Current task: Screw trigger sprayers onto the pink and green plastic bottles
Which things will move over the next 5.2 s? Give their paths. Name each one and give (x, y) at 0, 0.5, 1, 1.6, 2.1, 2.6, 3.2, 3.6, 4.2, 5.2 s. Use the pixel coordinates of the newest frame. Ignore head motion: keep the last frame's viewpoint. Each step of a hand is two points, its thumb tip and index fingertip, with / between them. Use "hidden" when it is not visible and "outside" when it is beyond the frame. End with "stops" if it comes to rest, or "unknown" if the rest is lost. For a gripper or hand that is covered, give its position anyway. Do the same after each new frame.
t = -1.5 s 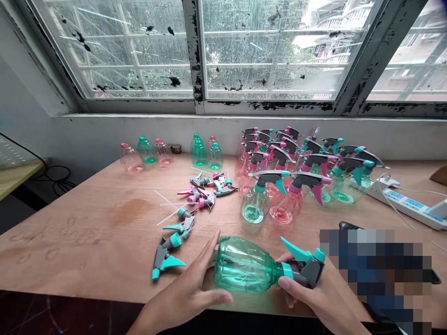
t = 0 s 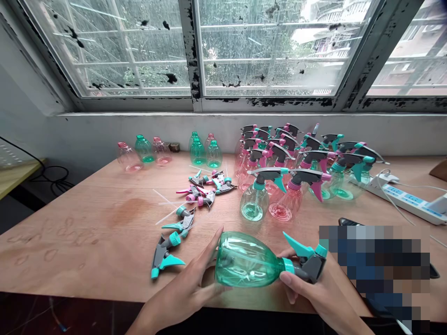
left hand: (227, 287)/(219, 231) (226, 295)/(220, 232) (223, 288)/(220, 234) (226, 298)/(219, 234) (229, 300)/(221, 235) (228, 297)/(221, 235) (223, 286)/(219, 234) (229, 303)/(215, 233) (226, 296)/(217, 233) (226, 290)/(219, 232)

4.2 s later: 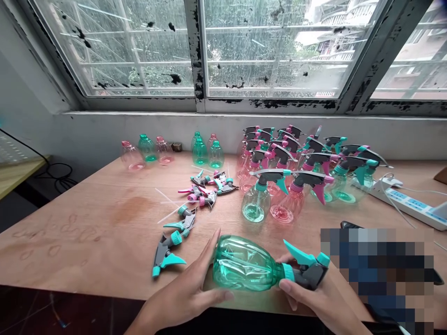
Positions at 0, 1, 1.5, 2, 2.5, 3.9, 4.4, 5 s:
left hand: (227, 296)/(218, 232) (227, 290)/(220, 232) (227, 292)/(222, 231) (225, 294)/(221, 234) (226, 297)/(221, 233) (225, 295)/(220, 231) (221, 288)/(218, 232) (226, 291)/(219, 231)

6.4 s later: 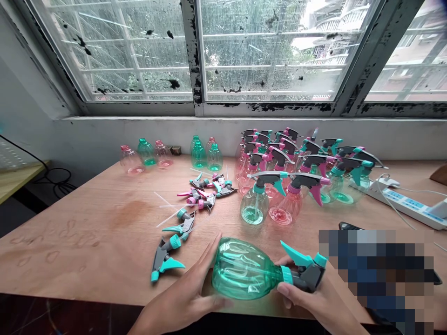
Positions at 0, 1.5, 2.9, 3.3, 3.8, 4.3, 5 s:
left hand: (226, 302)/(220, 238) (232, 314)/(216, 232) (227, 303)/(220, 234) (229, 305)/(222, 239) (228, 298)/(219, 234) (229, 301)/(222, 238) (228, 305)/(221, 238)
right hand: (279, 280)/(271, 276) (281, 281)/(275, 271) (281, 278)/(274, 269) (282, 277)/(275, 265) (280, 282)/(277, 266) (279, 279)/(273, 263) (281, 282)/(273, 270)

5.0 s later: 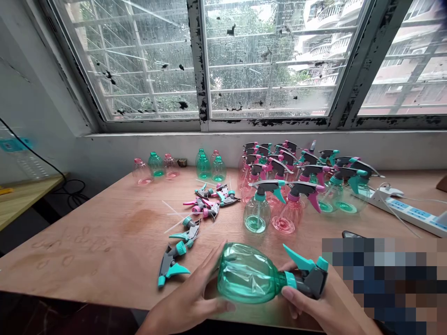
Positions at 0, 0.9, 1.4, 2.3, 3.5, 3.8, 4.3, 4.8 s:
left hand: (232, 308)/(225, 244) (231, 309)/(222, 241) (232, 311)/(217, 238) (231, 305)/(225, 242) (231, 309)/(221, 240) (232, 308)/(224, 243) stops

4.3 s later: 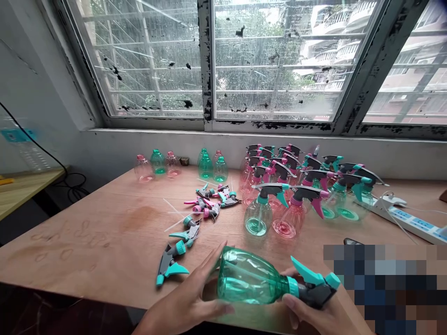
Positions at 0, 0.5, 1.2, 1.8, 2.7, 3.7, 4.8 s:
left hand: (230, 308)/(224, 244) (230, 309)/(224, 246) (230, 301)/(222, 240) (230, 315)/(222, 242) (228, 298)/(223, 241) (228, 307)/(221, 240) (227, 295)/(222, 243)

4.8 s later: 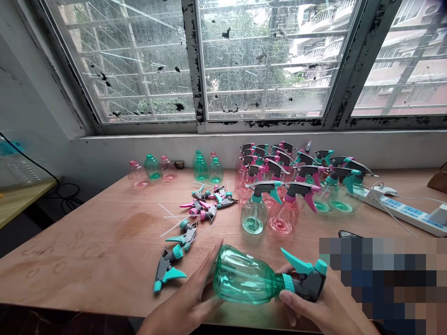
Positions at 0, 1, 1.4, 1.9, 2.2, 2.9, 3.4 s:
left hand: (226, 297)/(219, 244) (227, 307)/(220, 245) (229, 310)/(220, 245) (227, 305)/(220, 246) (226, 303)/(219, 242) (229, 311)/(218, 244) (229, 308)/(220, 244)

